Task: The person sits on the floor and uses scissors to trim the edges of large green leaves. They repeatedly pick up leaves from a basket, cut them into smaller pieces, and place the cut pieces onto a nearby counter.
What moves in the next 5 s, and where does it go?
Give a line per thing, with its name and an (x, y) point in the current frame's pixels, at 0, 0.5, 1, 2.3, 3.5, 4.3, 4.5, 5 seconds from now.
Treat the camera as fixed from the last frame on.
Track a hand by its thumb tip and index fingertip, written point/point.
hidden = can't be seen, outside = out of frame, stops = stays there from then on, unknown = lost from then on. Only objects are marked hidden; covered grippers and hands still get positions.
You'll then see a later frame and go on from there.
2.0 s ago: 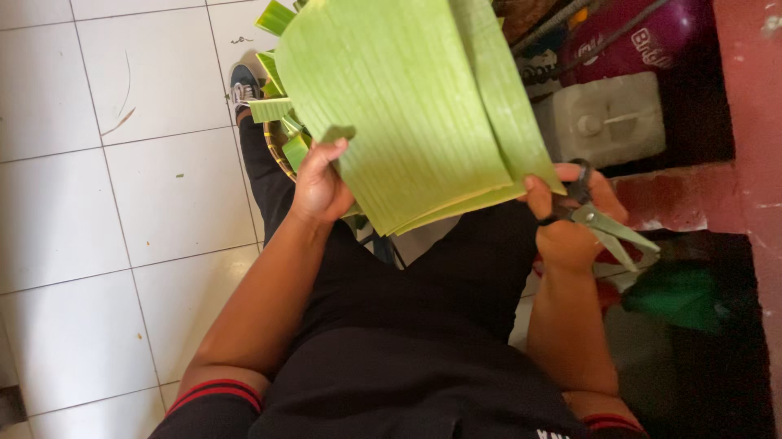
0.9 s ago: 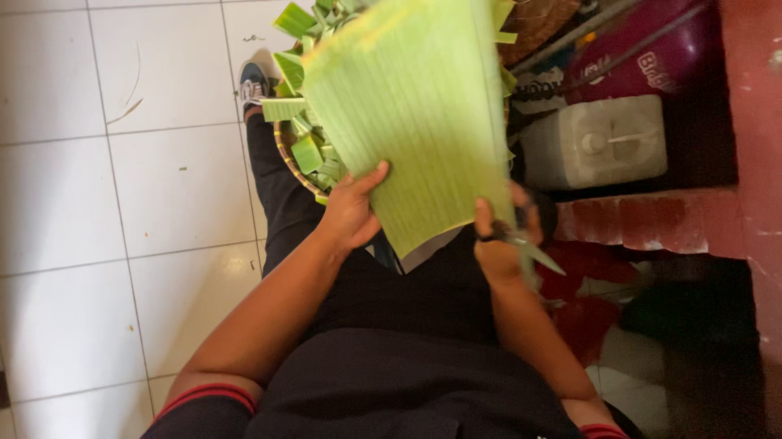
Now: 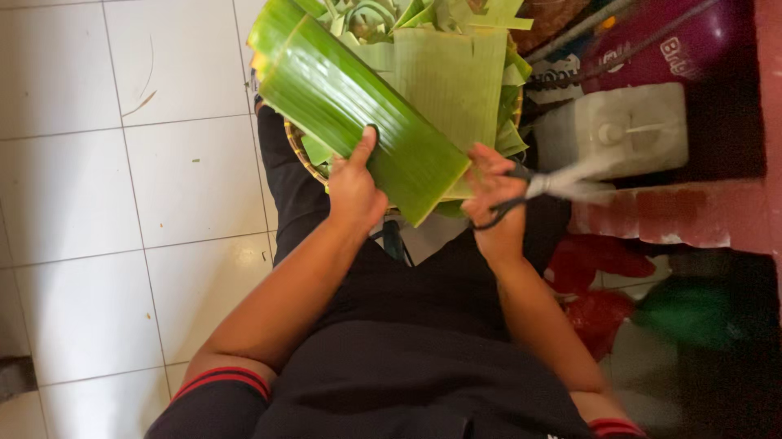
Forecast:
black-handled scissors: (538, 185) (548, 134) (545, 173) (493, 194) (467, 180) (567, 138) (559, 141) (473, 198)
stack of green banana leaves: (360, 112) (449, 156) (406, 182) (383, 216) (370, 225) (487, 111) (436, 93) (389, 81)
left hand: (370, 135)/(365, 121) (449, 200)/(455, 147) (424, 166)/(429, 141) (425, 189)/(428, 173) (419, 181)/(421, 176) (466, 211)/(463, 151) (441, 162)/(424, 122) (424, 137)/(397, 105)
right hand: (463, 203)/(489, 172) (495, 157)/(514, 130) (521, 212)/(535, 159) (485, 236)/(526, 218) (474, 197)/(473, 205) (481, 176)/(485, 162) (519, 191)/(512, 177) (456, 240)/(471, 235)

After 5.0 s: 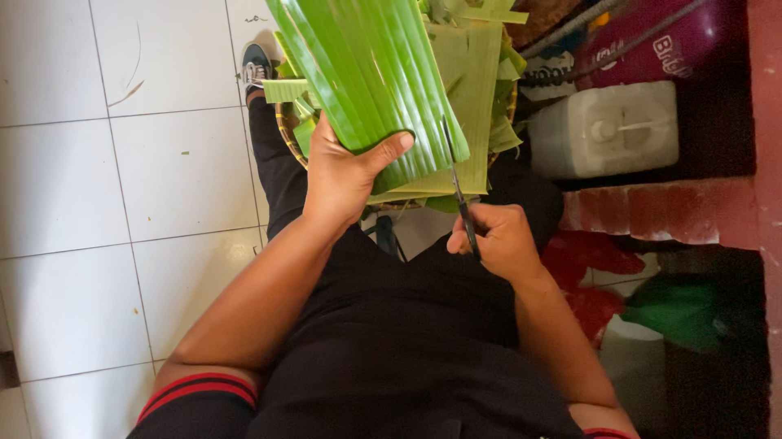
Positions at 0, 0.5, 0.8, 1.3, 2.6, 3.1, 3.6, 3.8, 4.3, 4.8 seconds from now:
black-handled scissors: (461, 198) (467, 196) (470, 173) (481, 90) (455, 143) (462, 161) (455, 166) (453, 176) (441, 171) (459, 177)
stack of green banana leaves: (373, 79) (413, 91) (430, 102) (426, 149) (369, 142) (355, 172) (359, 182) (368, 201) (371, 209) (366, 183)
left hand: (409, 137)/(382, 104) (430, 174)/(414, 135) (431, 198)/(424, 156) (422, 243)/(417, 200) (366, 119)/(372, 107) (373, 148)/(372, 136) (379, 165)/(381, 148) (389, 181)/(387, 170) (401, 192)/(401, 174) (379, 136)/(377, 125)
right hand: (444, 240)/(459, 235) (447, 231)/(446, 221) (449, 211)/(448, 205) (473, 125)/(467, 146) (446, 170)/(472, 172) (475, 211)/(483, 174) (483, 191)/(485, 196) (463, 216)/(495, 193) (453, 207)/(487, 190) (458, 225)/(470, 198)

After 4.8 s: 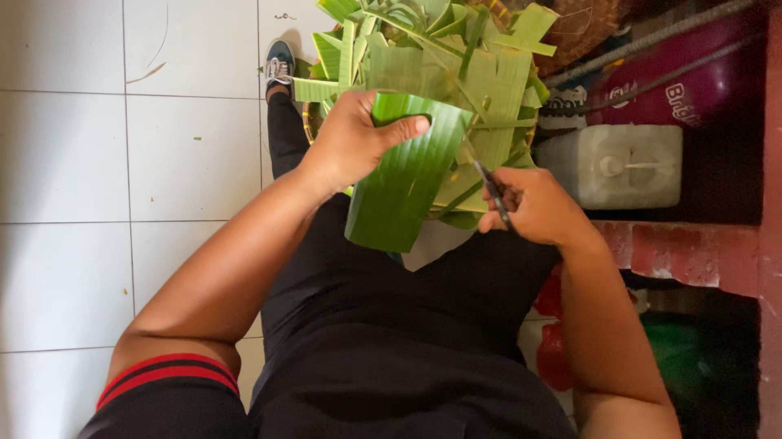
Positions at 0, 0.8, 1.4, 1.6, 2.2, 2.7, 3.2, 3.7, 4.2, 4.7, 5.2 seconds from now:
black-handled scissors: (486, 180) (510, 151) (577, 154) (545, 174) (486, 196) (479, 193) (519, 182) outside outside (745, 219) (493, 124)
stack of green banana leaves: (403, 168) (430, 174) (477, 182) (452, 195) (416, 191) (410, 199) (427, 153) (745, 156) outside hidden hidden
stack of green banana leaves: (458, 91) (458, 91) (458, 91) (458, 91) (458, 91) (458, 91) (458, 91) (458, 91) (458, 91) (458, 91) (440, 114)
left hand: (425, 124)/(423, 115) (454, 152)/(451, 145) (440, 144)/(440, 94) (451, 151)/(458, 136) (435, 155)/(435, 142) (436, 167)/(433, 156) (332, 87)/(406, 61) (289, 110)/(356, 84) (311, 112)/(352, 99) (356, 140)/(360, 130) (393, 154)/(370, 135)
right hand: (479, 226)/(494, 203) (495, 191)/(493, 196) (496, 184)/(499, 150) (470, 202)/(476, 180) (477, 240)/(510, 235) (474, 227)/(490, 228) (521, 217)/(463, 175) outside outside (724, 183)/(753, 187) (477, 144)/(509, 139)

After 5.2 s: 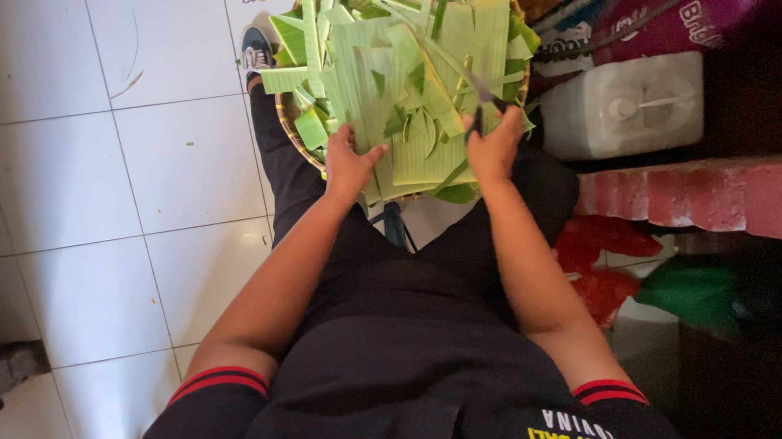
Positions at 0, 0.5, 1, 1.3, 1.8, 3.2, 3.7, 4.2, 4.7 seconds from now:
black-handled scissors: (481, 98) (473, 118) (462, 119) (486, 120) (530, 115) (526, 136) (430, 180) (432, 194) (520, 116)
stack of green banana leaves: (418, 107) (416, 109) (402, 109) (414, 106) (368, 35) (392, 111) (367, 123) (355, 84) (363, 74)
left hand: (383, 151)/(356, 134) (387, 153)/(365, 131) (400, 156)/(370, 119) (391, 139)/(381, 114) (306, 46)/outside (364, 149)/(369, 140) (376, 149)/(379, 146) (391, 120)/(386, 102) (405, 115)/(404, 99)
right hand: (468, 122)/(501, 111) (482, 146)/(492, 128) (466, 146)/(478, 127) (471, 142)/(481, 123) (504, 114)/(519, 109) (511, 150)/(492, 147) (433, 179)/(435, 160) (428, 192)/(442, 158) (443, 148)/(451, 117)

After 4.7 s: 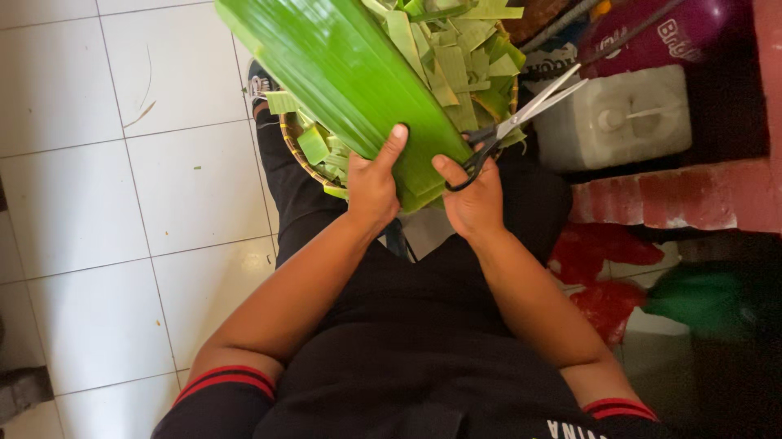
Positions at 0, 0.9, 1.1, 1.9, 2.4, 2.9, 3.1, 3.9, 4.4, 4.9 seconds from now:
black-handled scissors: (507, 126) (608, 53) (596, 104) (521, 173) (497, 156) (492, 158) (491, 177) (468, 181) (463, 169) (452, 158)
stack of green banana leaves: (360, 91) (415, 112) (363, 81) (370, 106) (358, 144) (368, 161) (368, 179) (370, 202) (367, 205) (369, 215)
left hand: (400, 131)/(398, 116) (421, 98)/(383, 60) (273, 30)/(287, 6) (345, 96)/(345, 80) (357, 114)/(356, 100) (384, 132)/(383, 112) (395, 159)/(388, 134) (404, 188)/(396, 164) (399, 159)/(400, 163) (401, 161)/(387, 169)
right hand: (437, 160)/(443, 130) (577, 76)/(554, 61) (612, 121)/(540, 108) (454, 188)/(469, 171) (487, 207)/(485, 176) (493, 217)/(498, 180) (495, 228)/(518, 187) (464, 229)/(493, 197) (458, 210)/(475, 190) (470, 182)/(470, 168)

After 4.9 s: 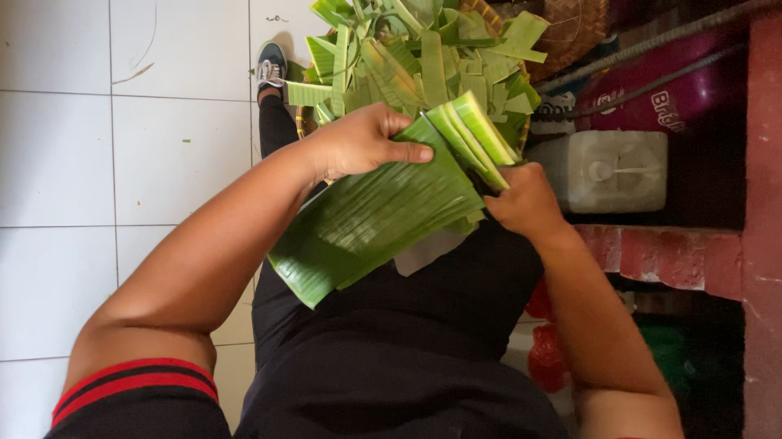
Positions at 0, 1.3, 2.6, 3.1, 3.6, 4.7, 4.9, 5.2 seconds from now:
black-handled scissors: (470, 168) (596, 139) (497, 172) (519, 80) (486, 110) (503, 187) stops
stack of green banana leaves: (385, 205) (490, 107) (467, 88) (443, 142) (377, 116) (403, 155) (408, 164) (409, 165)
left hand: (430, 158)/(412, 164) (465, 195)/(469, 156) (449, 183)/(450, 160) (413, 235)/(418, 201) (378, 214)/(377, 184) (413, 156)/(414, 132) (416, 172)/(421, 148) (421, 170)/(416, 147)
right hand: (483, 195)/(486, 181) (499, 164)/(507, 141) (480, 202)/(467, 204) (518, 80)/(494, 119) (487, 109)/(452, 135) (501, 243)/(499, 212) (500, 247)/(516, 220) (499, 225)/(505, 220)

